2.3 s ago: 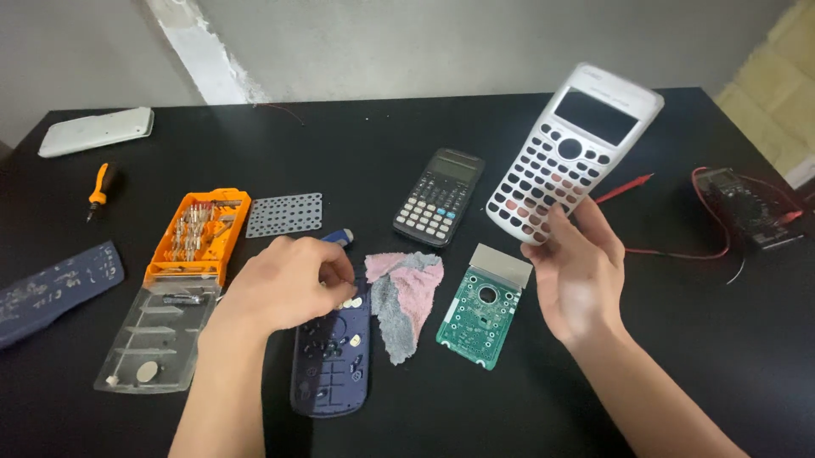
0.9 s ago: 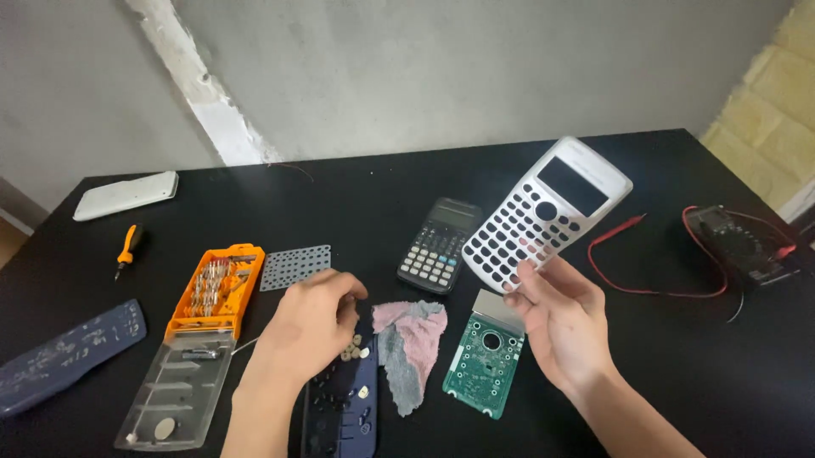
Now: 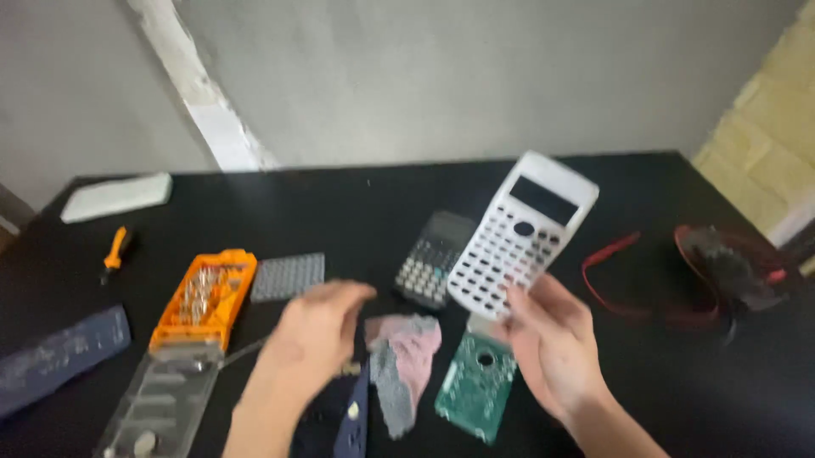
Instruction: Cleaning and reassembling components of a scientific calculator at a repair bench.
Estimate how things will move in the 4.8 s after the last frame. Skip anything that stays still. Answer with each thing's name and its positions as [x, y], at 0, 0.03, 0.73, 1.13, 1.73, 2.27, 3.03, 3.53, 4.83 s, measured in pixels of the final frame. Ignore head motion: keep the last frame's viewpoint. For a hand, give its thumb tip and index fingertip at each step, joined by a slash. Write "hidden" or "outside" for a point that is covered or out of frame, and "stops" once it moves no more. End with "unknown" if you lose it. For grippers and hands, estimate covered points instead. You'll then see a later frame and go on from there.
white Casio calculator faceplate: [521, 235] [519, 243] [508, 252] [502, 251] [505, 259] [513, 254] stops
pink and grey cleaning cloth: [402, 364] [402, 364] [402, 364] [405, 379] [297, 264] stops
small cream calculator key: hidden hidden hidden hidden hidden hidden [390, 362] [402, 384] hidden
left hand: [349, 325]/[369, 301] [350, 328]/[371, 301] [366, 333]/[371, 316] [394, 397]/[406, 389] [336, 288]/[332, 283] [342, 376]/[357, 370] [386, 376]/[390, 360] [393, 402]/[384, 389] [354, 425]/[375, 376]
right hand: [517, 301]/[502, 273] [517, 302]/[501, 274] [507, 311]/[491, 286] [501, 308]/[483, 284] [501, 310]/[490, 288] [514, 313]/[501, 280] [508, 310]/[498, 279] stops

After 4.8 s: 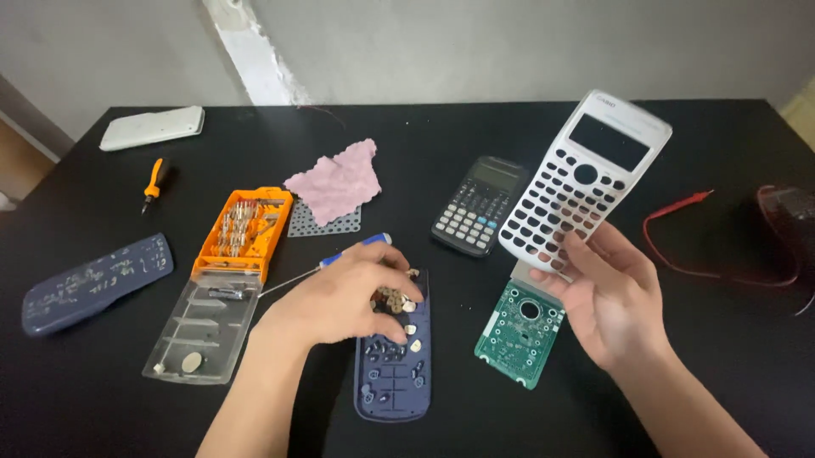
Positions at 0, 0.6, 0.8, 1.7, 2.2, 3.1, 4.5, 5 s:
small cream calculator key: [415, 345] [461, 328] [464, 345] hidden hidden hidden hidden hidden
small cream calculator key: hidden hidden hidden [414, 305] [424, 284] [446, 313] hidden hidden
left hand: [395, 345]/[417, 302] [452, 339]/[455, 325] [454, 361]/[461, 344] [397, 308]/[416, 296] [424, 296]/[429, 274] [438, 324]/[448, 311] [402, 280]/[398, 273] [421, 293]/[421, 284]

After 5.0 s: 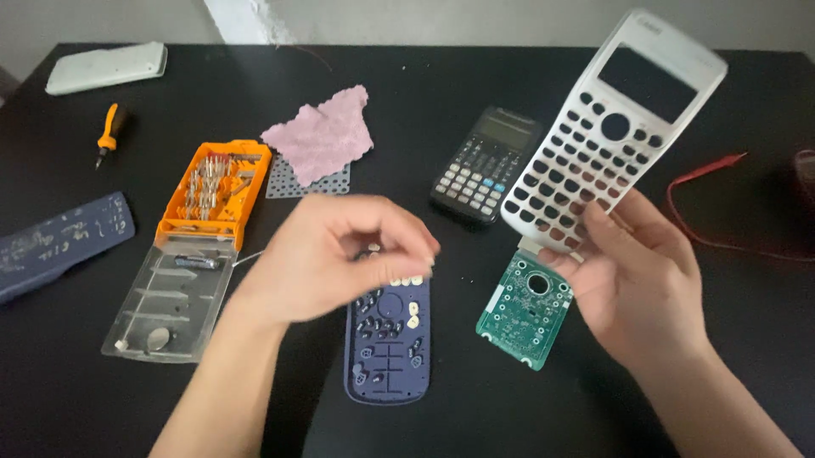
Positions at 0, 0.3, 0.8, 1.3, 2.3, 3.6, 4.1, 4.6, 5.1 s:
white Casio calculator faceplate: [610, 135] [611, 131] [615, 132] [629, 125] [674, 105] [582, 168] [599, 166] [591, 165] [588, 166]
small cream calculator key: [429, 265] [428, 279] [391, 266] hidden hidden hidden hidden hidden hidden
small cream calculator key: hidden hidden hidden hidden hidden [538, 301] [531, 293] [528, 272] [534, 273]
left hand: [420, 274]/[420, 263] [421, 296]/[427, 268] [375, 262]/[393, 256] [383, 264]/[394, 258] [391, 255]/[394, 247] [508, 301]/[519, 275] [510, 315]/[519, 249] [525, 291]/[530, 262] [512, 289]/[524, 259]
right hand: [598, 215]/[578, 168] [600, 213]/[576, 173] [605, 217]/[580, 169] [591, 218]/[570, 184] [633, 192]/[602, 170] [580, 285]/[564, 264] [566, 280]/[554, 262] [548, 266]/[533, 258] [586, 252]/[555, 245]

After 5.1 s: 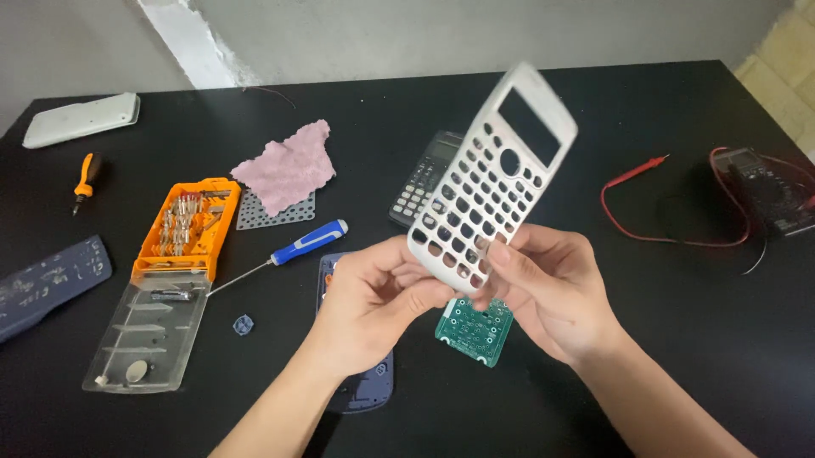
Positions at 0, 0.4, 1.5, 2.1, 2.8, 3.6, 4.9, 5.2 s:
white Casio calculator faceplate: [498, 181] [499, 182] [511, 171] [538, 165] [527, 157] [487, 155] [597, 124] [605, 113]
small cream calculator key: [462, 277] [465, 277] [462, 282] hidden hidden [490, 237] [534, 209] [535, 206]
small cream calculator key: hidden hidden hidden hidden hidden [424, 325] [381, 293] hidden
left hand: [444, 293]/[453, 266] [445, 298]/[454, 267] [450, 314]/[441, 246] [357, 242]/[362, 193] [356, 281]/[358, 277] [422, 344]/[427, 315] [363, 299]/[375, 290] [460, 238]/[382, 165]
right hand: [504, 255]/[480, 251] [504, 259]/[482, 258] [484, 270]/[481, 262] [501, 241]/[497, 198] [505, 236]/[504, 206] [510, 219]/[481, 217] [575, 198]/[555, 174] [572, 193]/[557, 177]

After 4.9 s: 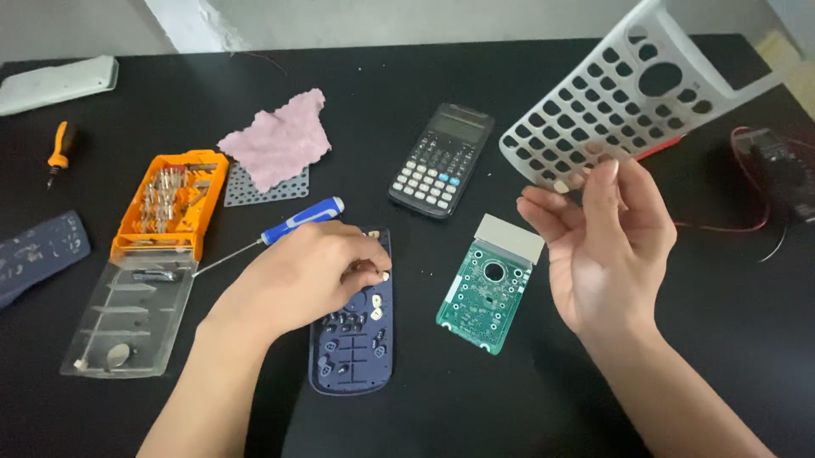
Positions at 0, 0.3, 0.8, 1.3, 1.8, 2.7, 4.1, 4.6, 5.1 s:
white Casio calculator faceplate: [643, 87] [650, 75] [705, 67] [689, 70] [657, 72] [598, 90] [571, 94] [570, 108] [560, 100]
black scientific calculator: [441, 160] [441, 160] [469, 147] [503, 161] [418, 140] [441, 166] stops
small cream calculator key: [560, 186] [560, 183] [586, 168] [576, 172] [567, 176] [543, 189] [526, 203] [527, 209] [523, 221]
small cream calculator key: hidden hidden hidden hidden hidden hidden hidden [457, 321] [328, 216]
left hand: [366, 280]/[378, 271] [470, 217]/[387, 135] [500, 275]/[381, 129] [552, 305]/[386, 160] [455, 230]/[362, 115] [298, 162]/[298, 159] [331, 228]/[334, 224] [448, 333]/[469, 300] [320, 227]/[337, 213]
right hand: [610, 173]/[586, 146] [604, 168]/[587, 150] [633, 159]/[630, 140] [616, 170]/[604, 150] [601, 167]/[586, 145] [569, 176]/[553, 158] [555, 188]/[529, 171] [561, 195]/[535, 184] [554, 201]/[525, 184]

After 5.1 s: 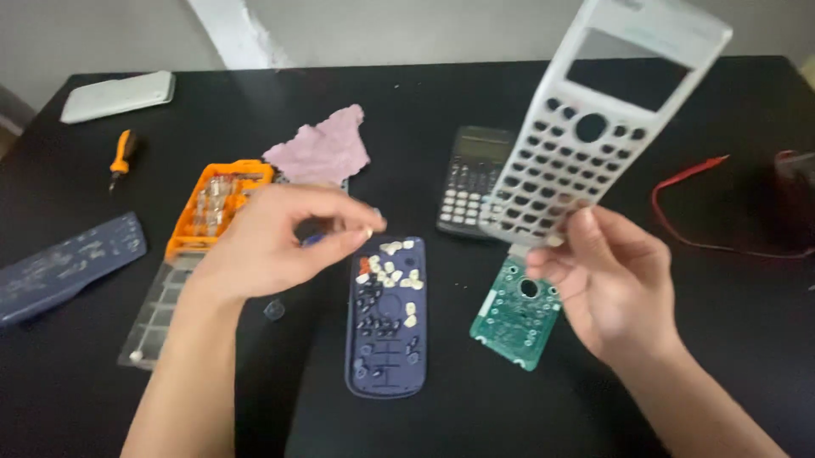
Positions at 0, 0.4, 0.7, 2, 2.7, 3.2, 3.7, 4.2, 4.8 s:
small cream calculator key: [368, 232] [361, 283] hidden hidden hidden hidden hidden hidden hidden
small cream calculator key: hidden hidden hidden hidden hidden hidden hidden [469, 278] [402, 246]
left hand: [360, 242]/[377, 229] [345, 282]/[354, 271] [349, 288]/[361, 281] [364, 280]/[386, 265] [375, 284]/[391, 281] [402, 268]/[413, 268] [405, 297]/[411, 289] [457, 288]/[461, 276] [388, 251]/[397, 246]

